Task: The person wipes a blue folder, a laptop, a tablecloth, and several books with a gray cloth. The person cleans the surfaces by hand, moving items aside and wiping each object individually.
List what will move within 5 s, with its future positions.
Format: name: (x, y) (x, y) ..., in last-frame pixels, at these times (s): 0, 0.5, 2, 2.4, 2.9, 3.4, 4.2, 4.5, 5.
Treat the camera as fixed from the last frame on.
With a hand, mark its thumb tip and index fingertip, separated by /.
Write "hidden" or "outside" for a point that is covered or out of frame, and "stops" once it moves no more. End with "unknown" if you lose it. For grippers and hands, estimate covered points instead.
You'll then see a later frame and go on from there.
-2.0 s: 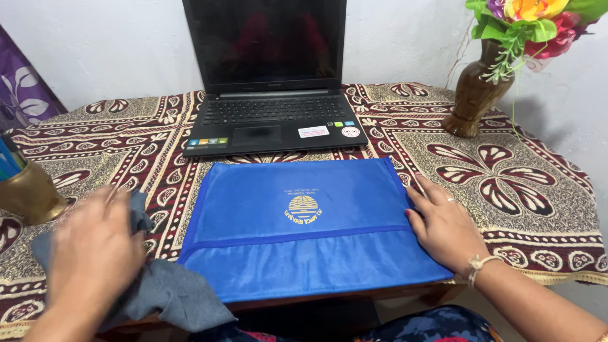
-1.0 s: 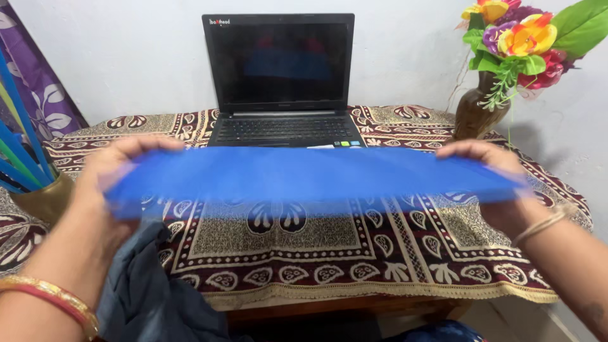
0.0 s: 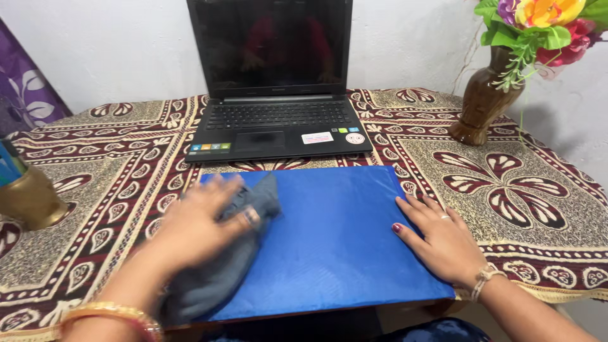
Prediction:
blue folder: (313, 236) (313, 236) (313, 236) (313, 236) (301, 243) (317, 232) (318, 192) stops
gray cloth: (228, 249) (350, 215) (190, 262) (180, 257) (162, 256) (143, 238) (247, 125) (334, 123) (249, 119)
left hand: (256, 219)/(237, 176) (401, 213)/(377, 188) (223, 244)/(197, 215) (208, 247)/(183, 221) (209, 254)/(182, 225) (179, 239)/(159, 197) (259, 123)/(229, 112) (361, 132)/(340, 115) (253, 113)/(230, 103)
right hand: (397, 229)/(397, 195) (408, 228)/(408, 215) (410, 230)/(401, 200) (408, 227)/(418, 197) (391, 243)/(404, 209) (430, 234)/(441, 215) (354, 153)/(376, 131) (360, 161)/(371, 132) (359, 157)/(365, 132)

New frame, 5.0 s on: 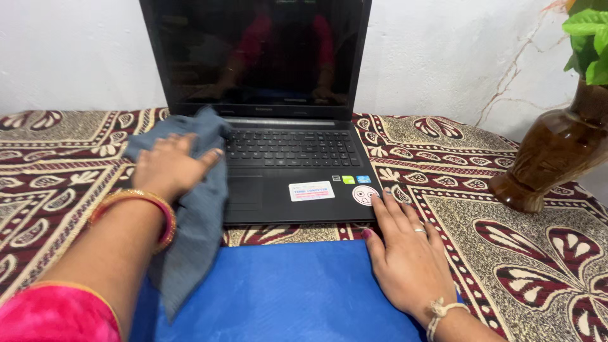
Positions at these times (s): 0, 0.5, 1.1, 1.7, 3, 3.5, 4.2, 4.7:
gray cloth: (195, 190) (310, 159) (218, 172) (288, 210) (282, 232) (230, 229) (329, 222) (343, 155)
left hand: (221, 151)/(190, 131) (342, 145)/(312, 122) (244, 143)/(220, 123) (305, 187)/(278, 160) (315, 214)/(287, 180) (245, 235)/(255, 190) (369, 227)/(358, 187) (371, 149)/(345, 120)
right hand: (369, 234)/(378, 192) (367, 230)/(376, 192) (367, 233)/(375, 193) (365, 232)/(383, 194) (366, 230)/(386, 194) (377, 232)/(377, 197) (371, 228)/(397, 181) (369, 230)/(377, 188)

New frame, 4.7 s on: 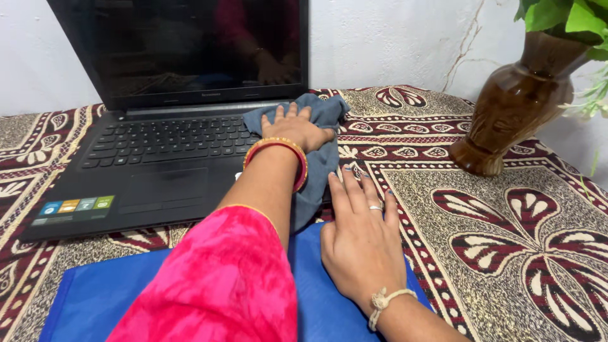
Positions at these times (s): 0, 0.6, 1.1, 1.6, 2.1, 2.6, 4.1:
gray cloth: (309, 143) (313, 166) (297, 216) (265, 164) (144, 179) (301, 203) outside
left hand: (336, 133)/(308, 105) (347, 150)/(319, 120) (336, 194)/(322, 158) (285, 138)/(262, 113) (150, 146)/(113, 130) (322, 188)/(285, 153) (242, 18)/outside
right hand: (333, 223)/(339, 177) (337, 219)/(346, 176) (339, 224)/(351, 168) (340, 227)/(344, 177) (342, 232)/(345, 182) (337, 231)/(340, 184) (305, 179)/(341, 144)

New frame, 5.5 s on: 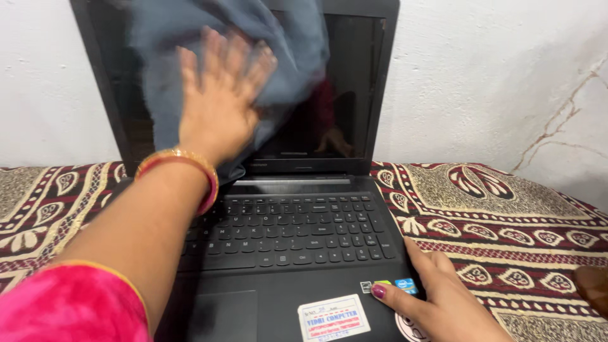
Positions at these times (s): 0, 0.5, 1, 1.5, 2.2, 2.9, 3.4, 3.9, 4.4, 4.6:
gray cloth: (228, 71) (132, 88) (165, 77) (345, 150) (192, 181) (209, 184) (223, 208) (256, 198) (115, 210) (78, 286)
left hand: (257, 114)/(269, 56) (183, 96)/(127, 49) (236, 58)/(170, 11) (384, 187)/(390, 151) (259, 179)/(223, 157) (267, 195)/(245, 165) (300, 197)/(263, 182) (304, 217)/(277, 184) (149, 224)/(121, 199) (132, 304)/(100, 254)
right hand: (381, 289)/(409, 243) (387, 291)/(408, 246) (382, 292)/(406, 243) (390, 296)/(416, 244) (376, 274)/(383, 221) (377, 276)/(388, 226) (373, 278)/(386, 229) (370, 274)/(399, 231) (373, 274)/(401, 232) (378, 269)/(402, 230)

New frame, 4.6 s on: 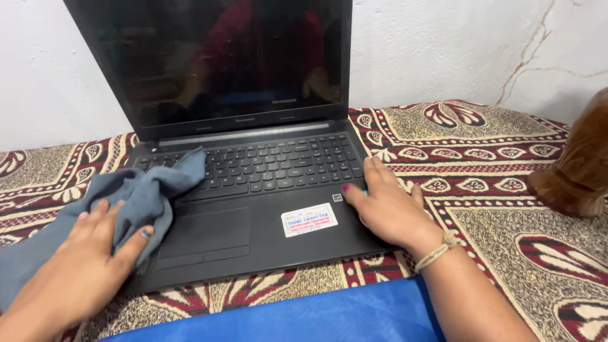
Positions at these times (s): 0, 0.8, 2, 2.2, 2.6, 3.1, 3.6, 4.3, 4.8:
gray cloth: (105, 219) (322, 196) (144, 143) (136, 153) (152, 251) (308, 149) (287, 204) outside outside
black laptop: (242, 128) (242, 128) (242, 128) (242, 128) (242, 128) (242, 128) (242, 128) (229, 140) (236, 142)
left hand: (148, 229)/(117, 197) (392, 230)/(373, 182) (149, 141)/(128, 129) (154, 156)/(131, 146) (220, 256)/(211, 203) (373, 140)/(358, 113) (331, 210)/(336, 172) (105, 257)/(80, 238) (109, 272)/(79, 243)
right hand: (348, 187)/(373, 157) (410, 138)/(395, 141) (279, 223)/(284, 178) (276, 222)/(283, 178) (331, 150)/(336, 123) (442, 128)/(441, 113) (414, 146)/(418, 138) (358, 271)/(380, 196) (373, 268)/(396, 204)

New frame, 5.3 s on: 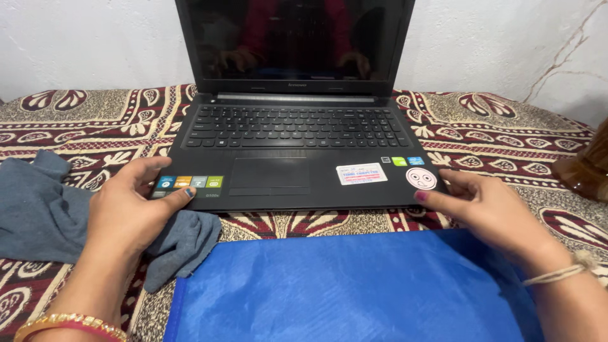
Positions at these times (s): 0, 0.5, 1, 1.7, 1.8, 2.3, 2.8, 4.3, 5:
left hand: (189, 192)/(168, 162) (193, 185)/(158, 162) (184, 176)/(170, 159) (186, 176)/(184, 177) (185, 178)/(185, 178) (180, 179)/(185, 180) (180, 179)/(194, 180) (190, 180)/(201, 183) (181, 178)/(185, 176)
right hand: (425, 199)/(441, 178) (441, 190)/(445, 191) (434, 184)/(435, 195) (444, 177)/(437, 181) (443, 180)/(441, 178) (444, 182)/(436, 184) (447, 175)/(437, 183) (456, 179)/(448, 189) (453, 178)/(442, 189)

